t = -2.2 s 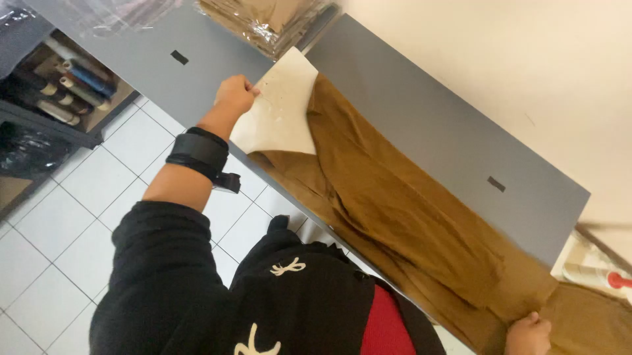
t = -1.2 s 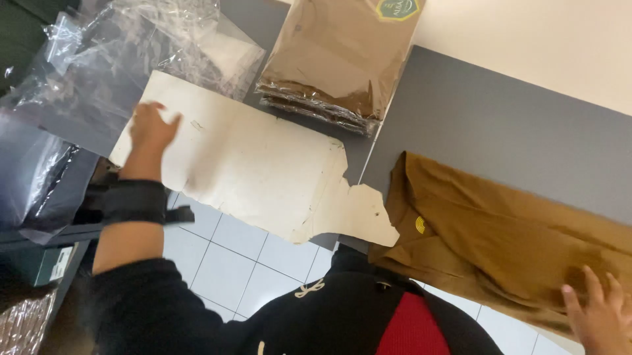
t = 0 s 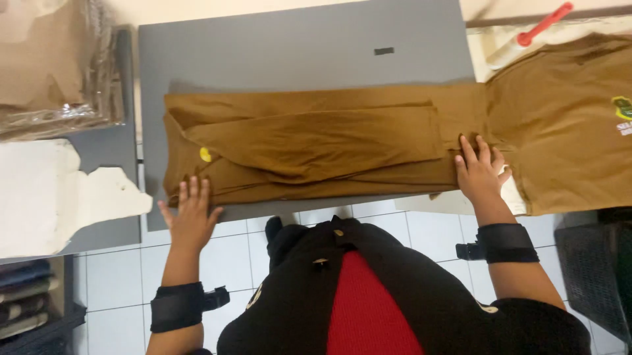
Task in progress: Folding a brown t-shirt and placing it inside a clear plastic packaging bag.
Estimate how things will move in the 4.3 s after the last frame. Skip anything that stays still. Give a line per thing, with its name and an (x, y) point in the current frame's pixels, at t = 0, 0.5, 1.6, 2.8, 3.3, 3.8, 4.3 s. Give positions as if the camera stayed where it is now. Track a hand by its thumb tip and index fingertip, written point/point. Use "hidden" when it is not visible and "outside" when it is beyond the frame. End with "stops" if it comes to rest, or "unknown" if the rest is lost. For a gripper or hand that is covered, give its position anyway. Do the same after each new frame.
brown t-shirt with green logo: (324, 141) (341, 140) (359, 128) (315, 114) (333, 120) (342, 145) (354, 138)
left hand: (219, 208)/(199, 180) (334, 170)/(314, 142) (379, 131)/(366, 108) (319, 144)/(304, 121) (348, 241)/(336, 194) (336, 246)/(350, 222) (305, 157)/(311, 156)
right hand: (451, 159)/(457, 140) (486, 146)/(504, 141) (527, 90)/(530, 67) (422, 109)/(421, 109) (424, 191)/(401, 158) (436, 194)/(414, 187) (403, 92)/(396, 95)

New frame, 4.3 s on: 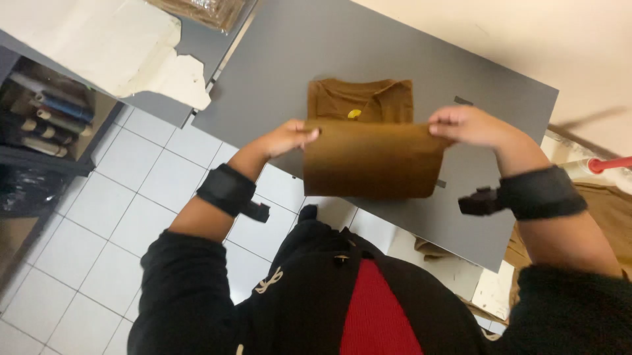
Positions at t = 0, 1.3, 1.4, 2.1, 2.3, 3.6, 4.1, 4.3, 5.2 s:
brown t-shirt with green logo: (367, 143) (372, 123) (370, 124) (370, 126) (370, 123) (392, 154) (398, 166) (392, 168) (375, 150)
left hand: (317, 133)/(323, 137) (324, 154)/(330, 130) (322, 154)/(328, 130) (321, 161)/(314, 144) (306, 146)/(304, 131) (331, 186)/(327, 178) (328, 191)/(318, 185) (322, 195)/(314, 188) (338, 120)/(332, 113)
right hand: (432, 128)/(426, 129) (418, 103)/(424, 99) (418, 99)/(422, 96) (343, 174)/(334, 147) (346, 160)/(340, 139) (425, 214)/(432, 201) (433, 214)/(434, 207) (426, 207)/(430, 199) (429, 161)/(440, 163)

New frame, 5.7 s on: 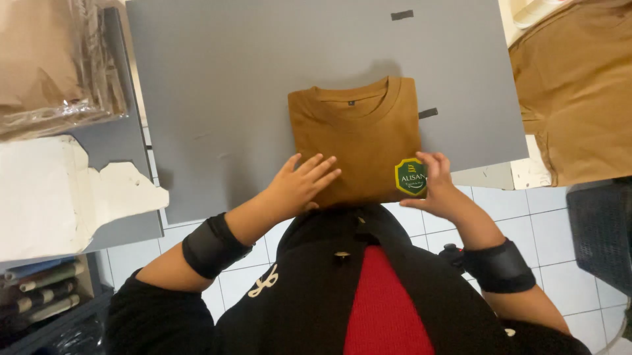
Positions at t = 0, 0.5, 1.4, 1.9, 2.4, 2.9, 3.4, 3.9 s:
brown t-shirt with green logo: (355, 143) (353, 106) (392, 60) (402, 80) stops
clear plastic bag: hidden hidden hidden outside outside outside (84, 114) (188, 135)
left hand: (312, 205)/(338, 167) (308, 189)/(305, 158) (28, 218)/outside outside outside outside (181, 164)/(183, 160) (252, 145)/(250, 141)
right hand: (404, 199)/(414, 159) (388, 166)/(368, 141) (343, 117)/(358, 105) (357, 131)/(370, 123) (355, 136)/(371, 128) (352, 130)/(367, 122) (331, 131)/(343, 111) (358, 139)/(368, 120)

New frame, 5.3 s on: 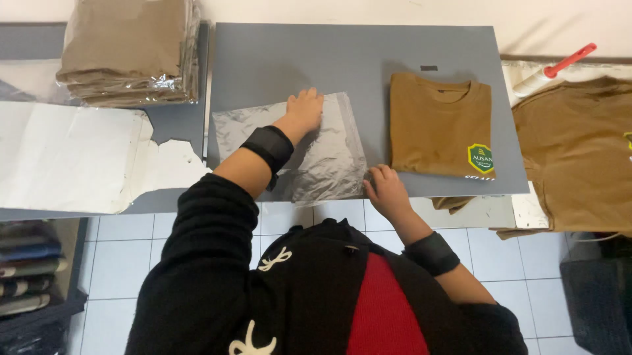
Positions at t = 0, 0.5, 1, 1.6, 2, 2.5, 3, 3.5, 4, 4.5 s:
brown t-shirt with green logo: (441, 126) (441, 126) (441, 126) (441, 126) (441, 126) (441, 126) (441, 126) (441, 126) (432, 162) (426, 177)
clear plastic bag: (294, 148) (306, 143) (310, 138) (309, 147) (289, 140) (257, 126) (264, 122) (278, 121) (315, 119) (315, 119)
left hand: (319, 119)/(319, 105) (311, 93)/(307, 85) (284, 147)/(274, 149) (301, 211)/(296, 176) (315, 225)/(309, 183) (298, 184)/(299, 180) (312, 216)/(318, 194) (302, 193)/(293, 171) (366, 209)/(380, 183) (370, 233)/(393, 209)
right hand: (367, 182)/(374, 169) (380, 155)/(384, 154) (410, 127)/(413, 130) (370, 152)/(390, 146) (356, 160)/(375, 151) (323, 189)/(328, 180) (335, 174)/(347, 154) (391, 177)/(408, 149) (442, 237)/(436, 215) (452, 238)/(443, 223)

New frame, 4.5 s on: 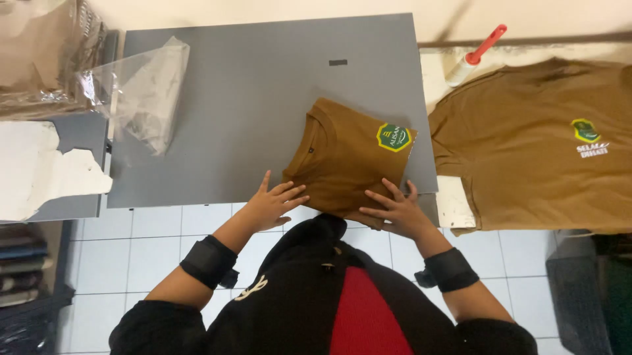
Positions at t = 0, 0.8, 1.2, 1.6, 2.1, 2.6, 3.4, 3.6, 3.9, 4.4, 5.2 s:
brown t-shirt with green logo: (351, 163) (341, 175) (322, 168) (332, 156) (342, 144) (338, 159) (303, 189) (336, 174) (384, 167) (323, 163) (218, 184)
clear plastic bag: (143, 94) (143, 94) (143, 94) (143, 94) (143, 94) (143, 94) (143, 94) (143, 94) (143, 94) (15, 35) (186, 107)
left hand: (288, 219)/(307, 195) (284, 201)/(315, 187) (288, 194)/(303, 187) (302, 170)/(306, 168) (313, 125)/(305, 125) (316, 136)/(299, 131) (302, 169)/(305, 147) (237, 124)/(223, 98) (130, 96)/(110, 97) (125, 92)/(116, 90) (228, 156)/(224, 141)
right hand: (372, 223)/(359, 208) (383, 205)/(373, 195) (377, 196)/(368, 188) (387, 181)/(386, 176) (394, 145)/(406, 148) (386, 165)/(376, 146) (334, 186)/(328, 168) (359, 181)/(360, 162) (404, 180)/(416, 166) (353, 173)/(364, 163) (284, 193)/(268, 178)

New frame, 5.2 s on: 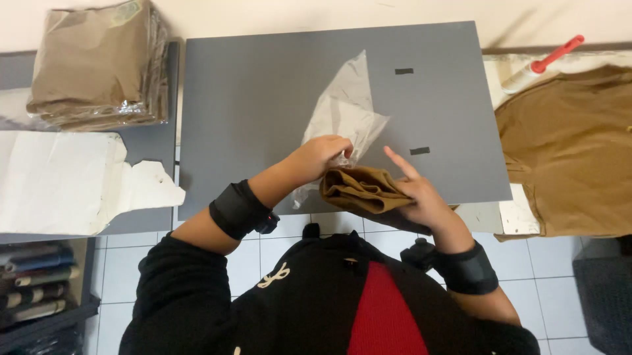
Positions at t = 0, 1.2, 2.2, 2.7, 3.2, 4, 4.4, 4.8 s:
brown t-shirt with green logo: (373, 195) (411, 204) (415, 212) (427, 216) (426, 224) (382, 217) (357, 214) (355, 201)
clear plastic bag: (341, 123) (255, 139) (287, 131) (309, 155) (317, 164) (314, 136) (305, 137) (298, 130)
left hand: (341, 166)/(342, 152) (180, 136)/(188, 133) (280, 186)/(284, 179) (282, 177)/(278, 180) (294, 178)/(283, 176) (312, 183)/(321, 180) (319, 184)/(331, 175) (319, 157)/(335, 150)
right hand: (397, 200)/(383, 186) (435, 215)/(420, 197) (433, 217)/(420, 202) (447, 221)/(433, 205) (447, 228)/(434, 211) (393, 217)/(378, 211) (365, 216)/(357, 214) (364, 204)/(355, 199)

